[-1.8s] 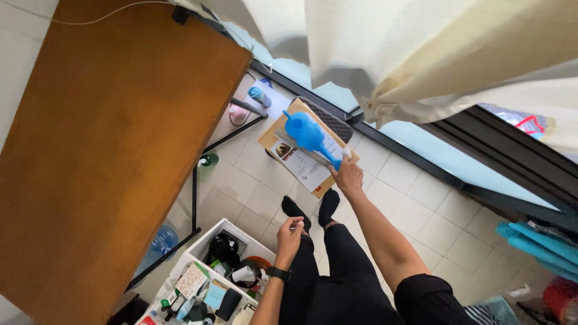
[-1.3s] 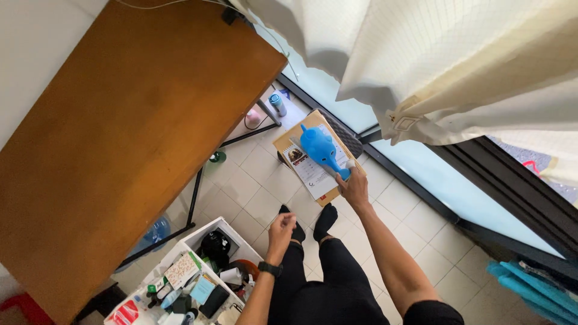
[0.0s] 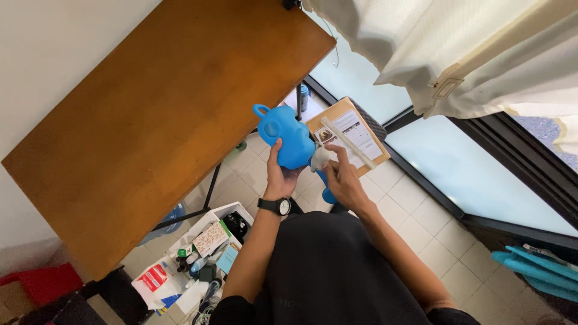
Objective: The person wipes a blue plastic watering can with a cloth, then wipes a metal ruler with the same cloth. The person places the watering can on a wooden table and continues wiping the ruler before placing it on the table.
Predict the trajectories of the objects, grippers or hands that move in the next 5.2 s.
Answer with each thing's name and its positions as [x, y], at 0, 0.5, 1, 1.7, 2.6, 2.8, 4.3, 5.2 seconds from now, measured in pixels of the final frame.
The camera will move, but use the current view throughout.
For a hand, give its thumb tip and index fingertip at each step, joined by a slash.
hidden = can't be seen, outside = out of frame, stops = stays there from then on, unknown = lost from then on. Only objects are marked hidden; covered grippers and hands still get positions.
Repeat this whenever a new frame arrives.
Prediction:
blue elephant-shaped plastic watering can: [289, 138] [290, 143] [280, 135] [288, 139] [284, 138] [279, 136] [256, 126] [300, 145]
grey-white cloth: [320, 159] [318, 171] [315, 153] [309, 181] [313, 186] [336, 160] [331, 165] [310, 142]
left hand: [278, 134]/[285, 138] [280, 141]/[286, 142] [272, 134]/[268, 128] [281, 142]/[276, 130] [269, 130]/[280, 138] [261, 132]/[275, 137] [250, 128]/[240, 128] [290, 132]/[287, 130]
right hand: [324, 164]/[324, 148] [308, 176]/[319, 159] [316, 169]/[315, 168] [303, 177]/[305, 170] [295, 186]/[302, 198] [350, 147]/[337, 154] [332, 168]/[327, 164] [310, 150]/[303, 127]

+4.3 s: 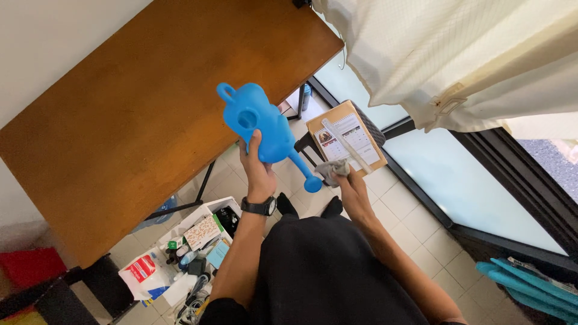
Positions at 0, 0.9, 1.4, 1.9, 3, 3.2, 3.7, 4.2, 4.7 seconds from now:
blue elephant-shaped plastic watering can: [260, 125] [303, 147] [303, 150] [300, 148] [309, 138] [308, 140] [313, 161] [313, 137] [306, 155]
grey-white cloth: [332, 170] [315, 145] [321, 152] [305, 164] [291, 144] [290, 155] [303, 136] [286, 148] [323, 113]
left hand: [255, 127]/[244, 125] [297, 134]/[291, 132] [283, 140]/[309, 141] [281, 135]/[306, 155] [283, 152]/[287, 147] [286, 157]/[285, 149] [295, 153]/[296, 148] [290, 157]/[285, 147] [288, 160]/[285, 150]
right hand: [333, 173]/[328, 168] [314, 154]/[309, 130] [321, 156]/[315, 134] [306, 178]/[295, 171] [291, 174]/[297, 172] [304, 175]/[293, 171] [327, 145]/[305, 141] [302, 162]/[284, 158] [337, 128]/[324, 122]

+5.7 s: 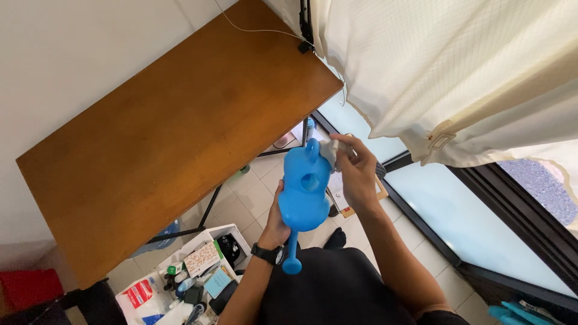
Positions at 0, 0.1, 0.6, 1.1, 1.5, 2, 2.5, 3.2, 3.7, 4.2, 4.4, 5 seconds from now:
blue elephant-shaped plastic watering can: [305, 189] [304, 190] [294, 186] [309, 203] [307, 196] [294, 176] [291, 174] [311, 171] [309, 174] [296, 162] [294, 160] [302, 172]
grey-white cloth: [331, 151] [332, 155] [325, 171] [316, 159] [323, 149] [311, 185] [308, 175] [344, 165] [346, 159] [315, 178] [311, 189] [337, 168]
left hand: [280, 177]/[298, 177] [279, 178]/[298, 178] [268, 175]/[280, 174] [286, 184]/[299, 180] [278, 185]/[298, 180] [271, 174]/[294, 164] [272, 166]/[294, 164] [285, 164]/[288, 158] [301, 187]/[293, 164] [285, 167]/[285, 157] [287, 165]/[279, 158] [291, 183]/[282, 161]
right hand: [341, 150]/[335, 137] [330, 155]/[332, 146] [325, 173]/[316, 166] [325, 151]/[306, 158] [324, 150]/[314, 145] [313, 200]/[306, 188] [317, 186]/[300, 181] [315, 172]/[337, 154] [325, 157]/[324, 173] [327, 188]/[314, 168] [314, 203]/[298, 186] [343, 170]/[336, 166]

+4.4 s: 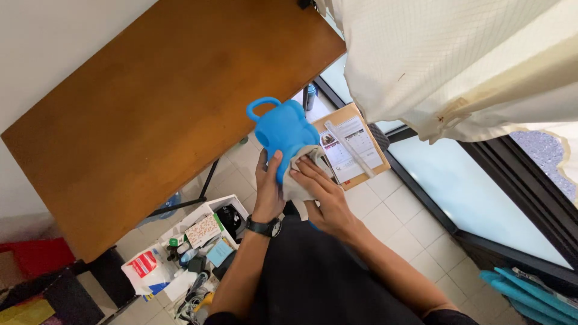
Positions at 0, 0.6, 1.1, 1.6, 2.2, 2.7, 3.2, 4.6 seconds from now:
blue elephant-shaped plastic watering can: [286, 140] [295, 154] [302, 164] [316, 181] [318, 188] [311, 188] [311, 193] [286, 162]
grey-white cloth: [303, 174] [333, 148] [340, 137] [333, 127] [334, 132] [312, 148] [317, 156] [318, 138]
left hand: [277, 147]/[271, 138] [281, 169]/[273, 141] [292, 188]/[284, 145] [303, 205]/[305, 162] [303, 210]/[313, 164] [298, 201]/[302, 159] [303, 211]/[307, 165] [269, 178]/[270, 145]
right hand: [307, 189]/[288, 172] [339, 151]/[333, 146] [335, 141]/[323, 152] [316, 147]/[310, 128] [321, 153]/[318, 127] [326, 146]/[306, 148] [308, 156]/[297, 139] [311, 154]/[313, 142]

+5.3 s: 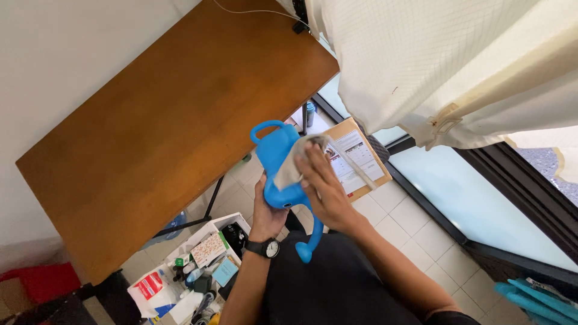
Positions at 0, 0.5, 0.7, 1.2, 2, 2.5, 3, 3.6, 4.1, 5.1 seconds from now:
blue elephant-shaped plastic watering can: [282, 169] [284, 161] [280, 162] [259, 162] [304, 181] [313, 221] [315, 226] [315, 222] [315, 223] [327, 213]
grey-white cloth: [298, 160] [316, 170] [310, 171] [314, 171] [324, 161] [319, 145] [309, 151] [311, 173] [319, 164] [334, 137]
left hand: [264, 169]/[273, 160] [264, 167]/[272, 158] [277, 162]/[266, 160] [249, 166]/[257, 160] [274, 178]/[265, 206] [313, 179]/[318, 183] [317, 178]/[323, 186] [312, 176]/[321, 184] [315, 177]/[322, 183] [321, 233]/[314, 191]
right hand: [304, 181]/[294, 157] [298, 180]/[303, 168] [297, 186]/[300, 172] [315, 185]/[317, 169] [321, 173]/[321, 165] [308, 160]/[324, 131] [311, 161]/[312, 163] [311, 170]/[317, 162] [318, 166]/[313, 151] [338, 125]/[344, 136]

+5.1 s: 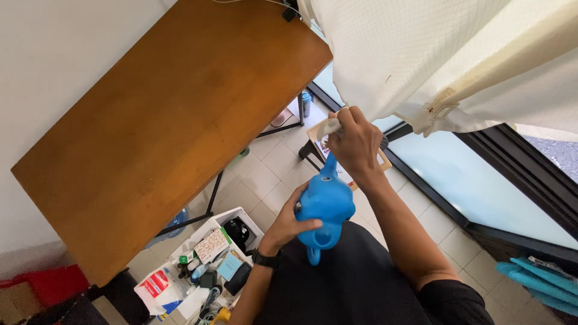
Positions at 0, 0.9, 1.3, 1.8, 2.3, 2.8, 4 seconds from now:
blue elephant-shaped plastic watering can: [325, 206] [304, 189] [288, 173] [287, 176] [296, 163] [290, 168] [275, 156]
grey-white cloth: [329, 129] [313, 175] [315, 179] [324, 175] [300, 188] [297, 177] [303, 179]
left hand: [320, 226]/[311, 184] [310, 203]/[302, 170] [287, 180]/[277, 171] [275, 183]/[276, 166] [299, 192]/[280, 155] [305, 191]/[279, 158] [282, 159]/[262, 152]
right hand: [332, 116]/[339, 127] [315, 180]/[303, 166] [312, 204]/[299, 181] [316, 171]/[309, 163] [288, 196]/[283, 188] [285, 192]/[283, 175] [302, 197]/[288, 188]

